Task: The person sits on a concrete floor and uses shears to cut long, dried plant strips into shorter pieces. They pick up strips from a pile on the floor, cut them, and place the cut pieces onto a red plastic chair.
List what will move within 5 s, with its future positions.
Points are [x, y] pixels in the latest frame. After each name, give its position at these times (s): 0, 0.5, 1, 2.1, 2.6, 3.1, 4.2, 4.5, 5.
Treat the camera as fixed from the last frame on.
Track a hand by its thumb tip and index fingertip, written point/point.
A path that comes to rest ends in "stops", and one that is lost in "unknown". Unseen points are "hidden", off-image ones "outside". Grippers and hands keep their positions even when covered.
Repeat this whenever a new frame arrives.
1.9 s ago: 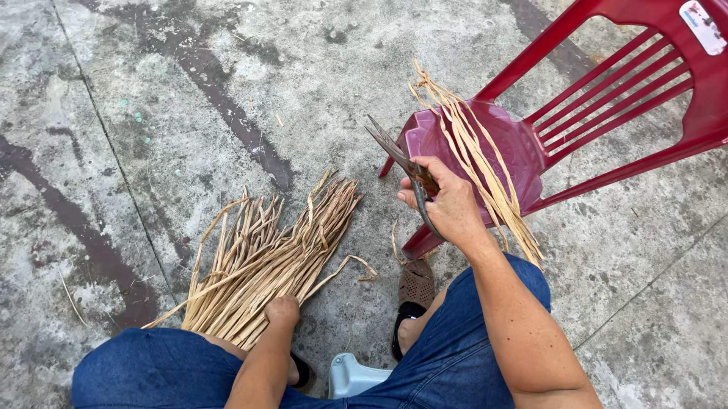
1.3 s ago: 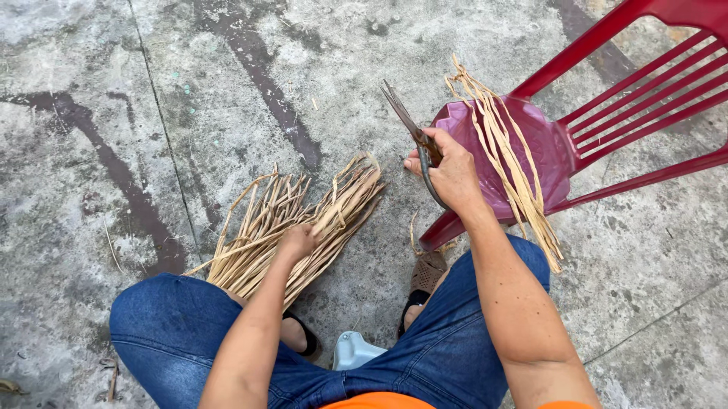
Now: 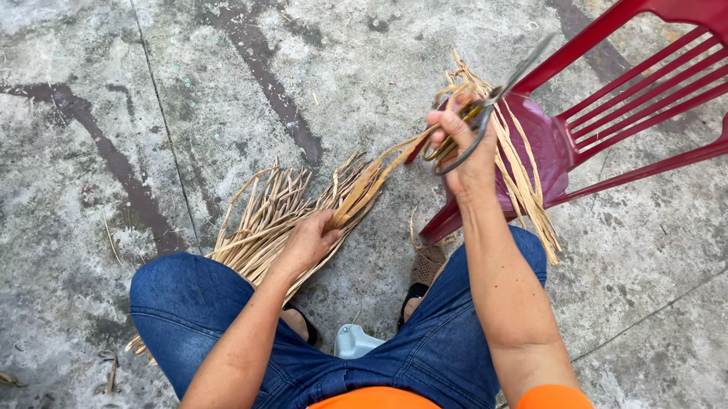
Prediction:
metal shears: [487, 106] [398, 147] [454, 116] [407, 171] [395, 182] [407, 155] [386, 171] [383, 160] [351, 208]
dried plant strips: [375, 176] [365, 187] [325, 189] [289, 178] [287, 181] [308, 184] [300, 175] [288, 167] [279, 182]
left hand: [344, 233]/[342, 215] [364, 198]/[365, 172] [340, 184]/[344, 180] [296, 173]/[308, 174] [288, 171]/[303, 171] [319, 181]/[328, 184] [313, 161]/[323, 168] [297, 148]/[306, 154] [193, 130]/[219, 127]
right hand: [446, 111]/[460, 97] [369, 179]/[374, 155] [421, 137]/[427, 119] [398, 192]/[389, 178] [404, 192]/[373, 197] [403, 164]/[390, 177] [365, 187]/[372, 176] [364, 187]/[370, 168] [336, 228]/[331, 215]

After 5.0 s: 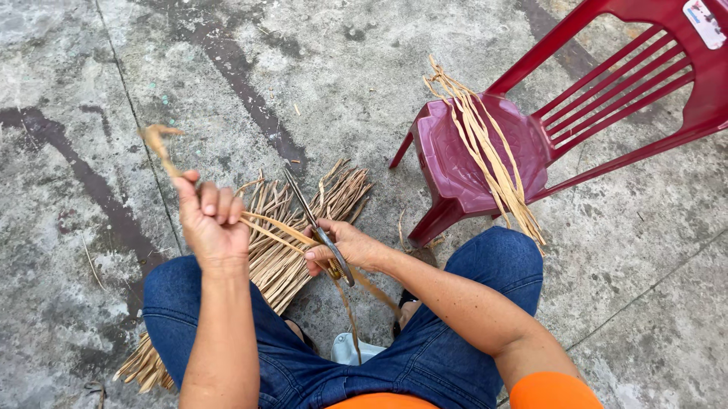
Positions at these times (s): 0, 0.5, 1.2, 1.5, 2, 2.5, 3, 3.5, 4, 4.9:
metal shears: [320, 233] [361, 186] [533, 142] [527, 155] [534, 138] [480, 118] [459, 125] [426, 136] [423, 141] [378, 164]
dried plant strips: [253, 218] [234, 189] [520, 150] [511, 159] hidden hidden hidden hidden hidden hidden
dried plant strips: hidden hidden hidden hidden hidden hidden hidden hidden [292, 238] [356, 188]
left hand: [170, 184]/[193, 179] [150, 190]/[170, 166] [285, 191]/[297, 192] [323, 216]/[317, 212] [291, 262]/[287, 259] [291, 265]/[285, 254] [295, 254]/[288, 246] [303, 245]/[292, 237] [302, 243]/[296, 236] [344, 213]/[350, 201]
right hand: [307, 253]/[303, 240] [350, 213]/[350, 192] [519, 160]/[537, 148] [516, 175]/[535, 160] [518, 158]/[541, 142] [469, 149]/[485, 117] [446, 158]/[459, 123] [423, 168]/[433, 130] [420, 172]/[427, 136] [357, 181]/[363, 164]

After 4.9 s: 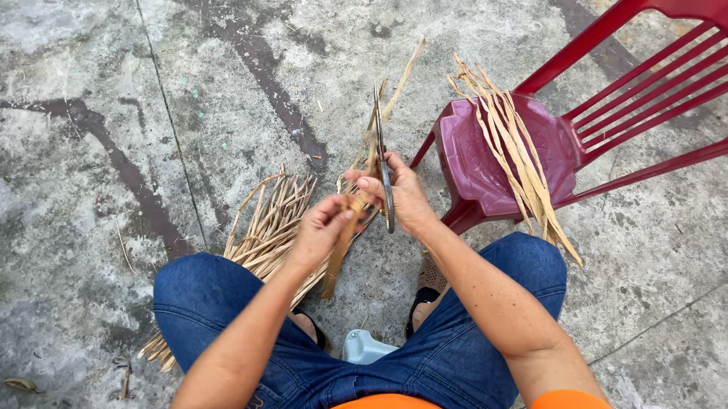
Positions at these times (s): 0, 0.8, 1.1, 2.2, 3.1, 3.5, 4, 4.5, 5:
metal shears: [383, 165] [365, 178] [360, 187] [419, 160] [383, 182] [380, 183] [364, 204] [334, 226] [408, 164]
dried plant strips: [362, 187] [357, 176] [349, 193] [303, 185] [310, 192] [322, 192] [265, 185] [247, 193] [375, 143]
left hand: [349, 210]/[356, 199] [357, 212]/[344, 164] [351, 207]/[355, 169] [308, 182]/[320, 175] [321, 192]/[322, 181] [329, 196]/[329, 185] [254, 172]/[277, 178] [191, 166]/[211, 165] [208, 165]/[215, 146]
right hand: [362, 180]/[370, 165] [352, 199]/[356, 174] [352, 209]/[353, 181] [398, 183]/[404, 158] [370, 211]/[378, 182] [371, 207]/[379, 191] [342, 227]/[349, 196] [324, 251]/[324, 228] [399, 184]/[403, 167]

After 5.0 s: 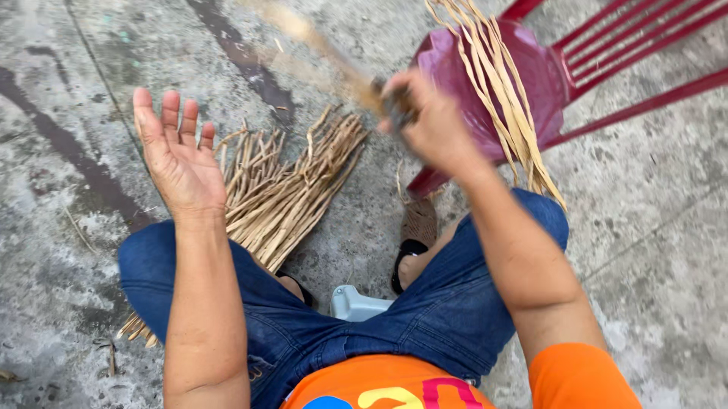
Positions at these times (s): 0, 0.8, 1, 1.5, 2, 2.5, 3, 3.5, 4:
metal shears: [395, 102] [553, 69] [560, 45] [529, 29] [507, 31] [446, 55] [411, 71] [368, 118] [335, 173]
dried plant strips: hidden hidden hidden hidden [286, 188] [251, 133] [345, 150] [340, 129] [265, 133]
left hand: [140, 121]/[145, 94] [285, 206]/[283, 202] [286, 220]/[283, 211] [283, 215]/[274, 210] [299, 185]/[289, 197] [264, 150]/[275, 153] [349, 175]/[361, 186] [301, 140]/[304, 108] [268, 123]/[283, 106]
right hand: [386, 128]/[389, 106] [529, 89]/[561, 77] [536, 74]/[566, 61] [507, 59]/[530, 39] [486, 61]/[507, 37] [427, 85]/[435, 63] [375, 100]/[388, 84] [341, 150]/[350, 132] [331, 200]/[325, 169]

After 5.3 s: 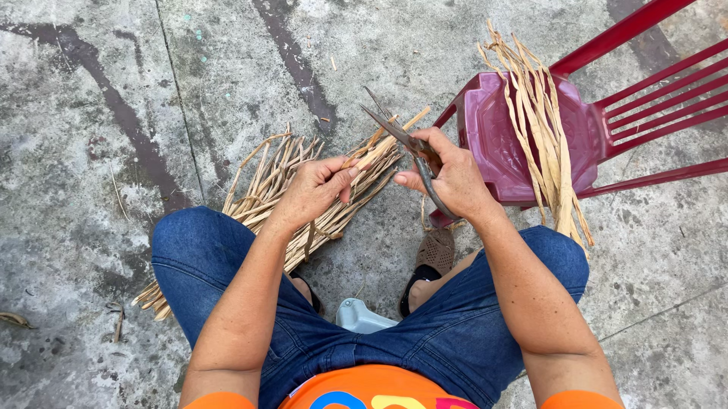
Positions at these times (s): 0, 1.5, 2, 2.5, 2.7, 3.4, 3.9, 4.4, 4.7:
metal shears: [412, 148] [432, 128] [601, 99] [583, 118] [597, 92] [580, 71] [561, 69] [493, 99] [421, 132]
dried plant strips: [347, 168] [327, 70] [587, 111] [552, 126] hidden hidden hidden hidden hidden
dried plant strips: hidden hidden hidden hidden hidden hidden [317, 212] [318, 157] [324, 140]
left hand: [356, 170]/[365, 172] [209, 109]/[198, 82] [276, 132]/[279, 120] [331, 159]/[333, 151] [332, 186]/[328, 179] [311, 227]/[306, 219] [310, 215]/[309, 213] [320, 167]/[320, 173] [324, 170]/[329, 167]
right hand: [395, 180]/[411, 144] [414, 148]/[424, 137] [578, 113]/[598, 108] [562, 133]/[582, 128] [570, 112]/[589, 106] [553, 93]/[569, 82] [537, 95]/[550, 77] [471, 118]/[482, 104] [398, 155]/[403, 128]

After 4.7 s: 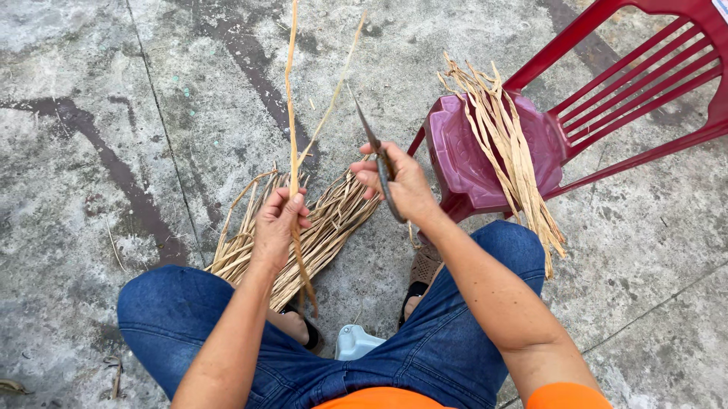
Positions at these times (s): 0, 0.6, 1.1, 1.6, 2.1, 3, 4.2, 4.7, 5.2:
metal shears: [380, 153] [351, 179] [325, 212] [324, 219] [352, 190] [384, 162] [372, 177] [376, 170] [328, 225]
dried plant strips: [296, 170] [343, 164] [308, 185] [280, 184] [240, 177] [283, 208] [295, 209] [275, 194] [231, 164]
left hand: [298, 197]/[304, 195] [340, 222]/[335, 191] [302, 187]/[306, 167] [277, 182]/[291, 176] [241, 178]/[250, 163] [289, 214]/[301, 206] [302, 213]/[312, 204] [281, 195]/[292, 183] [186, 147]/[197, 120]
right hand: [361, 176]/[364, 152] [335, 196]/[340, 181] [316, 234]/[317, 218] [320, 241]/[315, 224] [345, 217]/[347, 180] [367, 190]/[371, 171] [355, 209]/[370, 185] [354, 192]/[362, 175] [313, 253]/[309, 225]

